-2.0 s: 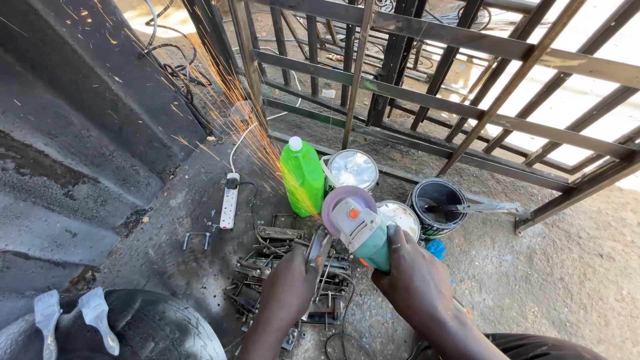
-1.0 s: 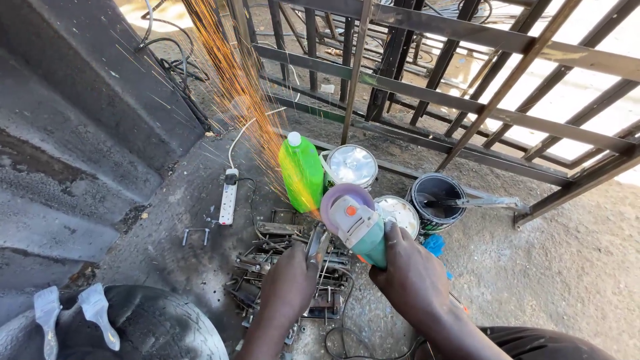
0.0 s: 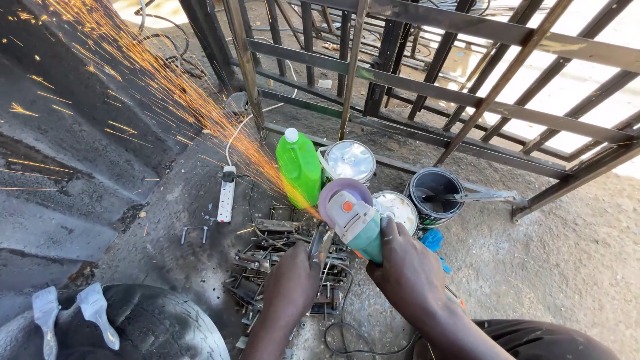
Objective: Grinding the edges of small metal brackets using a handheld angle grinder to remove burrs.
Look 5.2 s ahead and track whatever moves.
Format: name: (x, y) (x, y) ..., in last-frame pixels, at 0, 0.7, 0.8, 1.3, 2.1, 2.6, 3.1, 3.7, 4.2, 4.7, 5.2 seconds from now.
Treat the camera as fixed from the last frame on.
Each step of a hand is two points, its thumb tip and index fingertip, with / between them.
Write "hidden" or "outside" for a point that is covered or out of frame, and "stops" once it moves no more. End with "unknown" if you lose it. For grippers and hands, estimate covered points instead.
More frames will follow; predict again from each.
teal angle grinder with purple disc: (356, 220) (356, 222) (355, 220) (354, 222) (356, 221) (361, 217) (375, 202) (365, 206) (351, 220) stops
steel bracket with bolts: (319, 248) (316, 247) (319, 249) (312, 245) (323, 251) (333, 253) (315, 233) (307, 233) (313, 245) stops
left hand: (320, 258)/(312, 267) (317, 259)/(308, 261) (323, 256)/(310, 264) (315, 255)/(309, 263) (321, 263)/(316, 266) (335, 260)/(320, 273) (315, 237)/(316, 245) (302, 232)/(284, 230) (312, 249)/(304, 261) (303, 254)/(299, 253) (311, 251)/(302, 260)
right hand: (377, 269)/(385, 238) (377, 270)/(384, 237) (376, 269)/(384, 234) (374, 272)/(382, 233) (377, 268)/(385, 232) (381, 260)/(389, 230) (379, 252)/(396, 220) (378, 257)/(394, 225) (373, 264)/(383, 239) (372, 267)/(382, 237) (371, 266)/(381, 229)

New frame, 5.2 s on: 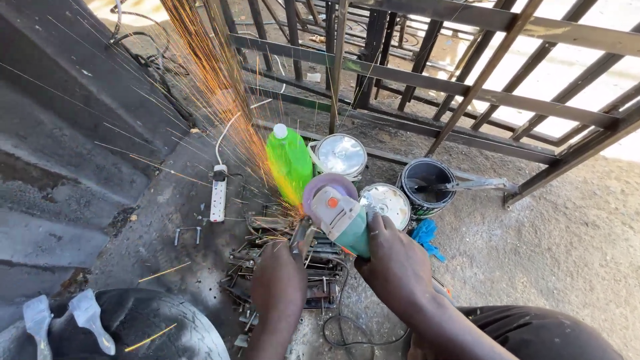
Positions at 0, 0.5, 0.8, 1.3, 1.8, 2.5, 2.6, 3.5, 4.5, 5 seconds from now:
teal angle grinder with purple disc: (340, 216) (359, 197) (351, 203) (338, 217) (339, 217) (338, 218) (337, 220) (364, 192) (349, 205) (338, 218)
left hand: (302, 249)/(294, 258) (297, 236)/(294, 255) (297, 238)/(290, 257) (297, 249)/(288, 252) (299, 253)/(295, 262) (301, 254)/(294, 265) (294, 252)/(289, 260) (296, 239)/(291, 258) (295, 232)/(284, 261) (294, 245)/(292, 253)
right hand: (362, 262)/(371, 223) (361, 247)/(385, 215) (361, 251)/(379, 222) (357, 262)/(368, 226) (359, 266)/(369, 226) (358, 265)/(369, 232) (361, 266)/(368, 236) (367, 240)/(389, 210) (369, 252)/(381, 220) (366, 263)/(371, 237)

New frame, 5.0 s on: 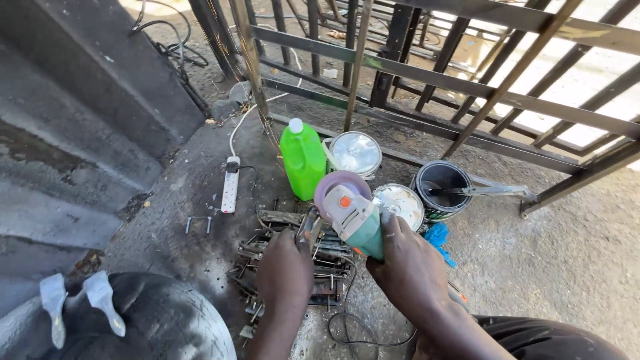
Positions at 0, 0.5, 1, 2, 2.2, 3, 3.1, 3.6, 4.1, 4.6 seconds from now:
teal angle grinder with purple disc: (353, 215) (354, 219) (353, 213) (368, 206) (368, 204) (361, 216) (359, 215) (356, 219) (364, 210) (364, 205)
steel bracket with bolts: (307, 236) (312, 238) (314, 237) (310, 228) (317, 233) (298, 235) (302, 240) (306, 249) (302, 228) (313, 232)
left hand: (307, 239)/(303, 248) (309, 249)/(303, 248) (309, 245)/(303, 250) (309, 227)/(297, 223) (311, 231)/(301, 249) (291, 241)/(284, 223) (296, 243)/(289, 236) (301, 249)/(293, 260) (300, 239)/(286, 216) (310, 247)/(298, 222)
right hand: (378, 263)/(385, 237) (376, 268)/(386, 239) (374, 264)/(384, 231) (377, 257)/(399, 214) (381, 255)/(396, 221) (388, 263)/(395, 224) (386, 263)/(391, 225) (384, 263)/(391, 223) (378, 260)/(394, 231) (375, 257)/(393, 222)

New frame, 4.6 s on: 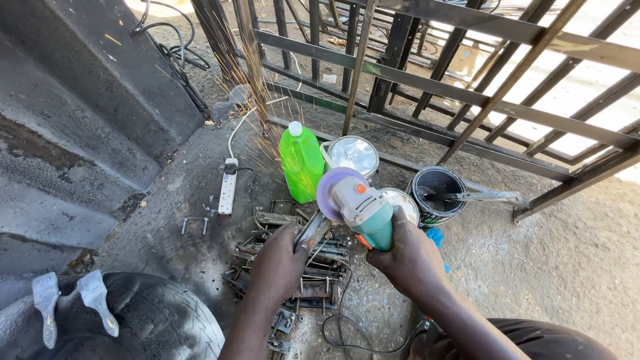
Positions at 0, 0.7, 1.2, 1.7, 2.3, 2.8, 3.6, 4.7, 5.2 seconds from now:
teal angle grinder with purple disc: (361, 207) (364, 204) (356, 207) (366, 203) (337, 243) (336, 245) (340, 231) (330, 251) (339, 240)
steel bracket with bolts: (310, 233) (312, 227) (320, 238) (297, 242) (251, 217) (251, 217) (245, 224) (248, 219) (240, 218)
left hand: (307, 247)/(295, 222) (311, 247)/(301, 233) (318, 256)/(307, 235) (300, 231)/(296, 231) (249, 207)/(249, 208) (247, 209)/(248, 213) (234, 210)/(241, 226) (247, 207)/(249, 221) (214, 204)/(227, 199)
right hand: (371, 258)/(389, 223) (372, 250)/(392, 219) (370, 253)/(384, 228) (369, 250)/(390, 222) (352, 291)/(366, 256) (353, 293)/(359, 254) (357, 281)/(365, 245) (351, 298)/(356, 262) (353, 293)/(357, 254)

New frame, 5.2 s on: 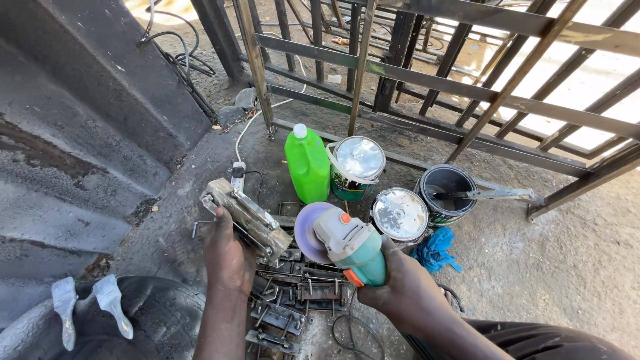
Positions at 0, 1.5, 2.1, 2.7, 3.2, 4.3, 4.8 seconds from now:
teal angle grinder with purple disc: (346, 240) (340, 251) (341, 260) (343, 270) (341, 271) (348, 228) (357, 215)
steel bracket with bolts: (247, 220) (265, 226) (263, 222) (267, 211) (256, 209) (273, 230) (312, 239)
left hand: (220, 207)/(234, 201) (238, 205)/(258, 208) (232, 205)/(257, 201) (237, 207)/(264, 187) (225, 202)/(249, 183) (249, 201)/(250, 207) (240, 214)/(308, 211)
right hand: (360, 293)/(364, 253) (365, 304)/(376, 268) (368, 311)/(370, 269) (356, 311)/(341, 277) (351, 315)/(340, 277) (367, 277)/(379, 239) (366, 265)/(384, 223)

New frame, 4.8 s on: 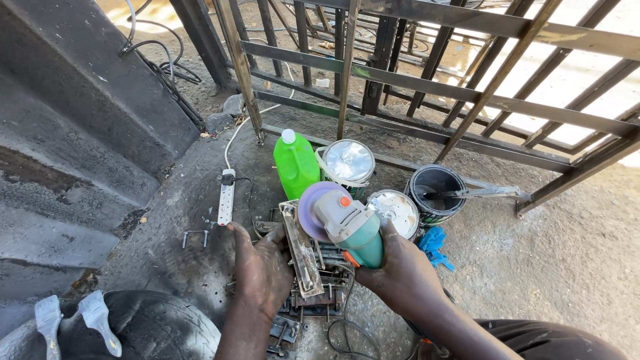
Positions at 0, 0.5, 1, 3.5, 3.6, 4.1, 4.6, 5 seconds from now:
teal angle grinder with purple disc: (346, 222) (333, 232) (365, 206) (369, 260) (364, 260) (369, 253) (361, 262) (361, 264)
steel bracket with bolts: hidden hidden hidden (230, 324) (232, 297) (226, 274) (204, 251) (210, 252)
left hand: (227, 227)/(297, 220) (220, 229)/(291, 214) (281, 221)/(277, 222) (253, 319)/(234, 332) (256, 297)/(230, 312) (212, 234)/(211, 245) (163, 253)/(191, 238) (194, 227)/(192, 237)
right hand: (356, 272)/(373, 229) (354, 282)/(365, 248) (355, 253)/(367, 217) (367, 285)/(361, 291) (357, 285)/(354, 296) (359, 281)/(352, 283) (352, 290)/(350, 295) (353, 292)/(357, 296)

